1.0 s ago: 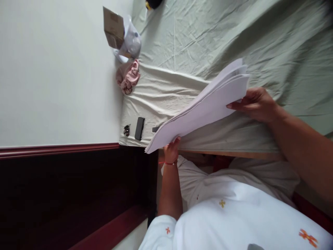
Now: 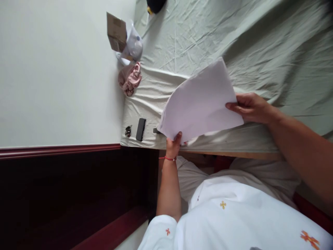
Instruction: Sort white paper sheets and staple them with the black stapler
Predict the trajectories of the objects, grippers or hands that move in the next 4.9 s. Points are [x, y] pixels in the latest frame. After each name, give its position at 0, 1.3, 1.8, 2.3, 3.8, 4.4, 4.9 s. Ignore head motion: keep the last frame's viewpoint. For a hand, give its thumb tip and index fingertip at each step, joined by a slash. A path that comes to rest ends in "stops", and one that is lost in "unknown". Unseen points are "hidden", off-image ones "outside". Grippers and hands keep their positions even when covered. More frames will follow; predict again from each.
stack of white paper sheets: [200, 104] [196, 114] [198, 116] [195, 113] hidden [200, 102] [200, 113]
left hand: [182, 132]/[179, 130] [171, 136]/[167, 138] [171, 136]/[168, 137] [169, 135]/[165, 137] [167, 138]/[164, 125] [168, 134]/[172, 135] [175, 135]/[173, 134]
right hand: [223, 109]/[223, 108] [214, 121]/[212, 119] [215, 120]/[215, 120] [213, 118]/[215, 121] unknown

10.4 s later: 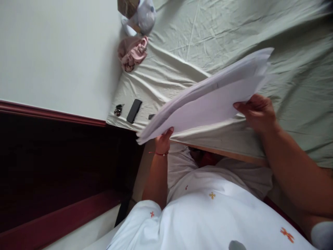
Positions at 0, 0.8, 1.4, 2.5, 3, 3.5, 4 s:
stack of white paper sheets: [207, 101] [199, 98] [199, 98] [208, 98] stops
black stapler: [151, 117] [151, 117] [151, 117] [164, 120] [165, 121] stops
left hand: [173, 126]/[170, 124] [176, 125]/[173, 121] [174, 123]/[174, 127] [162, 123]/[166, 113] [164, 124]/[167, 115] [166, 124]/[165, 114] [162, 127]/[166, 113]
right hand: [231, 106]/[233, 100] [226, 113]/[227, 111] [227, 110]/[228, 110] [223, 110]/[226, 107] [228, 110]/[227, 109] [228, 110]/[224, 108] [228, 110]/[224, 108]

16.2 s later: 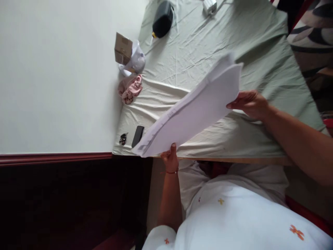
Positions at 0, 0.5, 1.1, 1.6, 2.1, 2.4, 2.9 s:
stack of white paper sheets: [194, 112] [206, 128] [198, 115] [197, 114] [198, 120] [197, 110] [201, 116]
right hand: [227, 108]/[227, 103] [225, 119]/[222, 114] [222, 120]/[222, 115] [220, 122]/[220, 119] [220, 120]/[218, 115] [220, 114]/[221, 115] [218, 116]/[221, 117]

